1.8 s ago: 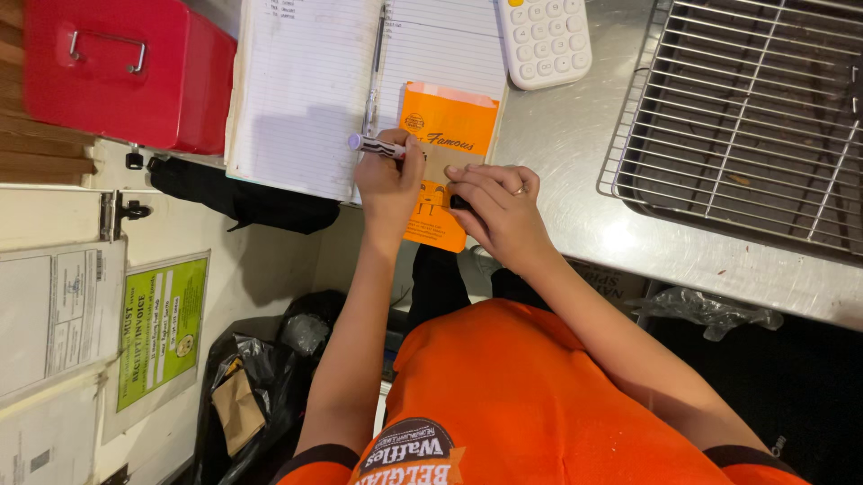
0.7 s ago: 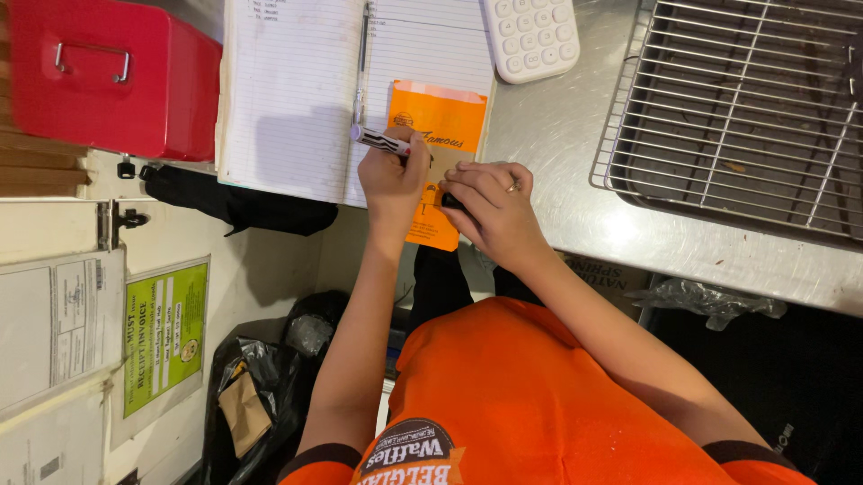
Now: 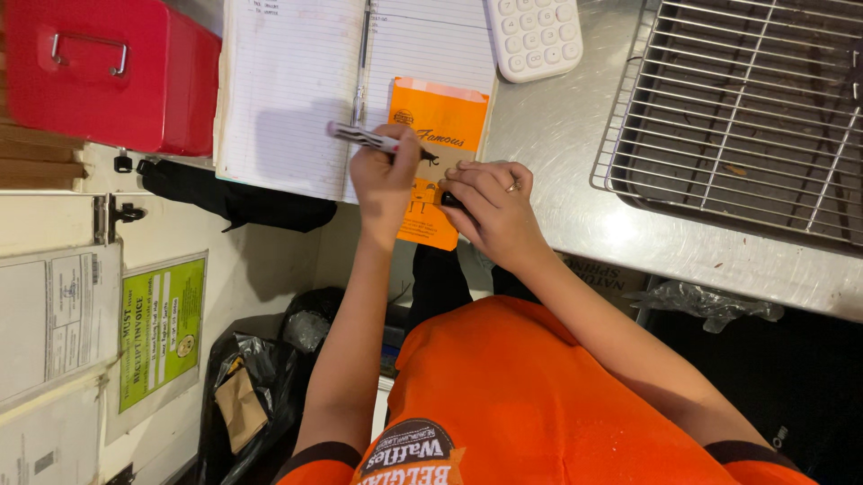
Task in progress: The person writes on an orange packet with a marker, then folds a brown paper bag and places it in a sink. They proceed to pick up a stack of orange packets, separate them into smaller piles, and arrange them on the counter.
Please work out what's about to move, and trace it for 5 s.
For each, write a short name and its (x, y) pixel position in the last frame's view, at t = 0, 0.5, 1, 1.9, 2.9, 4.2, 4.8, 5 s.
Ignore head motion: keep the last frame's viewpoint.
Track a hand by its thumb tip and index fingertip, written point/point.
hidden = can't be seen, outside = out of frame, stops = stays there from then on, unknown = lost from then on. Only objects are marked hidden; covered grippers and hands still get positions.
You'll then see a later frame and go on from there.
white marker pen: (375, 140) (399, 150) (364, 160) (369, 262) (467, 403) outside outside hidden
black marker cap: (450, 198) (451, 199) (460, 205) (463, 252) (523, 340) outside outside hidden
banded orange packet bundle marked 50 PCS: (431, 162) (435, 163) (436, 165) (440, 189) (440, 189) (512, 142) (443, 185) (458, 234)
left hand: (410, 134)/(417, 143) (429, 141)/(429, 143) (397, 145)/(400, 150) (422, 245)/(417, 248) (454, 331)/(443, 331) (473, 163)/(457, 139) (421, 214)/(434, 194) (437, 267)/(447, 240)
right hand: (446, 211)/(445, 186) (446, 212)/(445, 186) (454, 215)/(453, 190) (454, 266)/(451, 237) (502, 339)/(495, 317) (548, 159)/(553, 149) (465, 148)/(440, 155) (470, 214)/(453, 213)

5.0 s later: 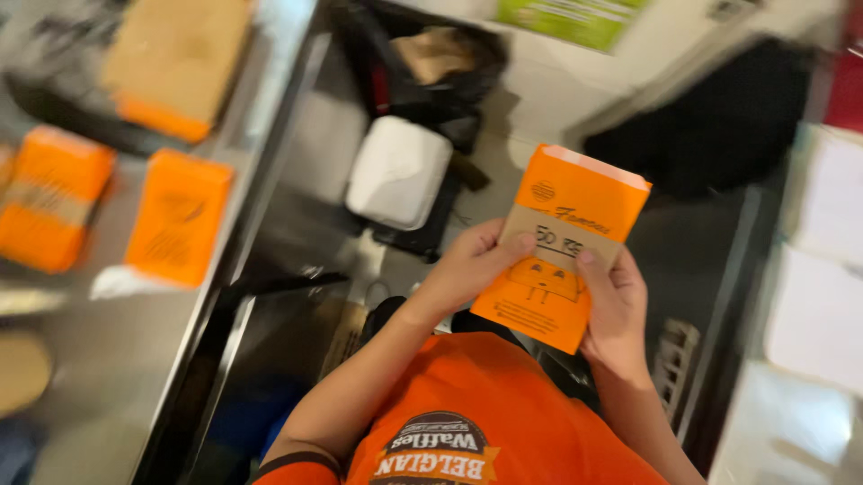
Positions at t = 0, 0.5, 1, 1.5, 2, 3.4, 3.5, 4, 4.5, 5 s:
banded orange packet bundle marked 50 PCS: (561, 248) (330, 276) (22, 288) outside outside stops
brown paper sleeve: hidden hidden hidden hidden hidden outside (49, 15) outside outside outside
left hand: (529, 240)/(545, 239) (284, 317)/(295, 283) outside/(1, 353) (9, 372)/outside (37, 251)/(48, 229) (16, 211)/(25, 207) outside outside/(16, 285) outside outside
right hand: (587, 253)/(579, 238) (355, 279)/(347, 264) (30, 307)/(32, 293) outside (74, 82)/(64, 68) outside outside outside outside outside

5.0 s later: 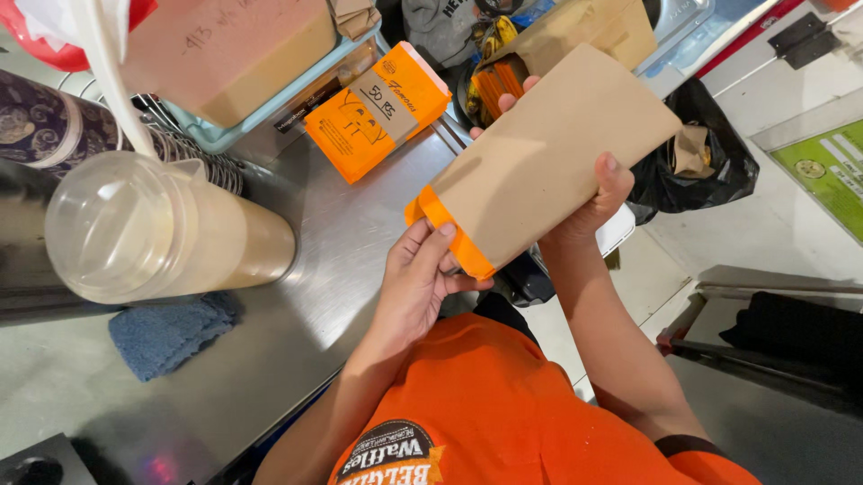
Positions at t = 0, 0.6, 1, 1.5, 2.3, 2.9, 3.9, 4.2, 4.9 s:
brown paper sleeve: (553, 159) (636, 149) (674, 158) (703, 160) (650, 165) (583, 211) (513, 267) (481, 292) (608, 299)
stack of orange paper packets: (456, 236) (485, 231) (452, 201) (445, 220) stops
brown paper sleeve: hidden hidden hidden hidden hidden (511, 156) (588, 296) (585, 316) (586, 176)
stack of orange paper packets: hidden hidden hidden hidden hidden (607, 102) (637, 262) (629, 268) (473, 135)
left hand: (445, 229)/(461, 226) (429, 246)/(435, 236) (418, 220)/(424, 214) (447, 216)/(452, 220) (531, 107)/(517, 111) (433, 166)/(430, 147) (623, 256)/(649, 230) (617, 256)/(611, 241) (479, 141)/(487, 127)
right hand: (608, 159)/(563, 80) (711, 150)/(666, 103) (762, 163)/(712, 127) (733, 148)/(723, 125) (687, 113)/(669, 108) (626, 177)/(621, 153) (596, 360)/(534, 252) (643, 389)/(537, 331) (655, 213)/(659, 173)

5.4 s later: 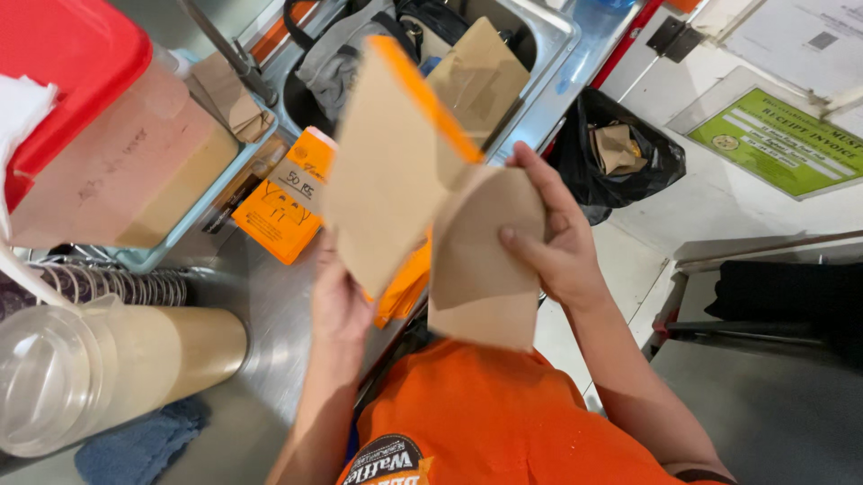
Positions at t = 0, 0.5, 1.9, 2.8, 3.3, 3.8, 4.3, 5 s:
brown paper sleeve: (485, 259) (646, 185) (636, 154) stops
brown paper sleeve: (391, 168) (402, 168) (580, 136) (506, 250) (494, 291) (478, 296) (469, 241) (525, 179)
stack of orange paper packets: (425, 97) (406, 126) (594, 179) (533, 282) (567, 307) (534, 288) (388, 262) (370, 233)
left hand: (359, 243)/(356, 211) (344, 233)/(340, 204) (492, 198)/(485, 184) (466, 250)/(470, 219) (431, 253)/(450, 235) (445, 252)/(456, 227) (407, 249)/(403, 223) (340, 243)/(332, 217)
right hand: (506, 235)/(522, 159) (681, 189)/(694, 179) (646, 132)/(632, 104) (481, 344)/(623, 172) (479, 404)/(643, 210) (466, 380)/(535, 260) (597, 230)/(566, 233) (617, 153)/(603, 134)

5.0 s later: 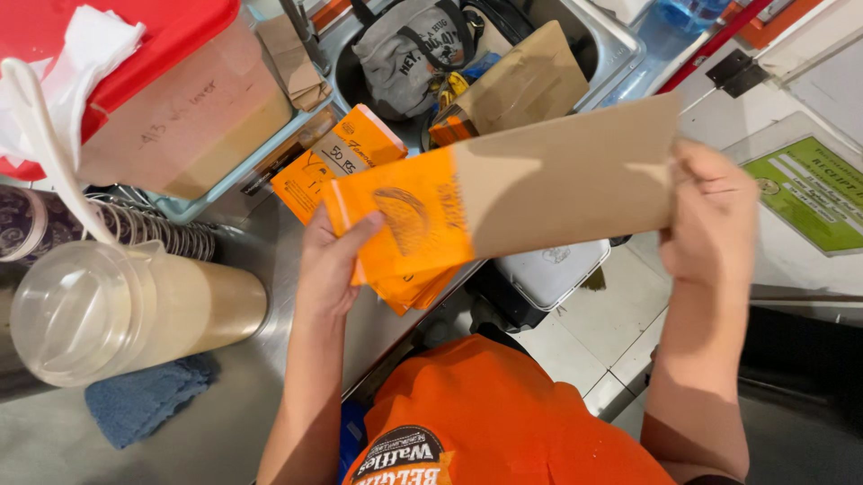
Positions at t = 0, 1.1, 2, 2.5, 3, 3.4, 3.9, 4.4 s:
stack of orange paper packets: (411, 288) (411, 288) (411, 288) hidden hidden hidden hidden (455, 295)
brown paper sleeve: (566, 182) (567, 257) (671, 208) (716, 198) (651, 199) (635, 214) (650, 165) (650, 165)
stack of orange paper packets: (401, 216) (423, 231) (423, 231) (423, 231) (423, 231) (423, 231) (423, 231) (452, 293)
left hand: (374, 218)/(370, 192) (521, 349)/(457, 241) (630, 241)/(620, 191) (608, 260)/(607, 256) (532, 298)/(532, 305) (529, 288)/(531, 293) (434, 183)/(433, 168) (443, 276)/(420, 245)
right hand: (664, 168)/(653, 148) (580, 223)/(566, 206) (573, 291)/(661, 239) (696, 258)/(700, 226) (603, 209)/(601, 206) (598, 224)/(604, 218) (562, 242)/(548, 249) (454, 288)/(452, 270)

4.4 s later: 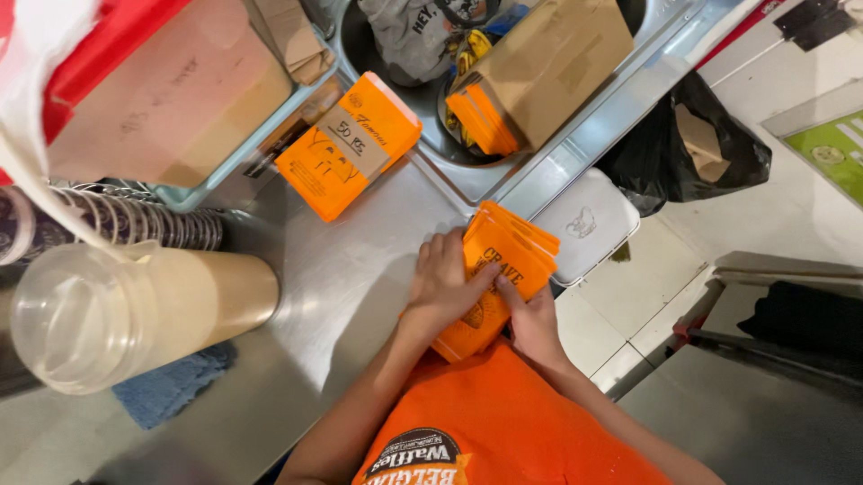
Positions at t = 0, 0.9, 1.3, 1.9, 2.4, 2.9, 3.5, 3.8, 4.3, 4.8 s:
stack of orange paper packets: (496, 280) (451, 258) (458, 244) (481, 238) (480, 241) (490, 241) (525, 231) (536, 225) (526, 176) (544, 257)
stack of orange paper packets: (496, 280) (443, 269) (449, 264) (457, 275) (480, 301) (482, 312) (489, 289) (490, 282) (458, 218) (472, 214)
thin pile of orange paper packets: (496, 280) (451, 258) (460, 239) (483, 231) (487, 234) (500, 233) (536, 224) (546, 220) (535, 170) (559, 269)
left hand: (491, 264)/(467, 232) (423, 223)/(425, 220) (405, 252)/(402, 209) (470, 291)/(497, 283) (495, 301)/(507, 292) (489, 294)/(502, 283) (508, 255)/(535, 236) (498, 250)/(529, 211) (406, 214)/(407, 183) (487, 279)/(481, 244)
right hand: (503, 276)/(500, 258) (455, 276)/(467, 258) (458, 273)/(459, 251) (485, 280)/(496, 250) (492, 291)/(505, 259) (499, 296)/(514, 254) (512, 282)/(538, 234) (537, 254)/(539, 234) (563, 216)/(542, 187) (548, 277)/(554, 256)

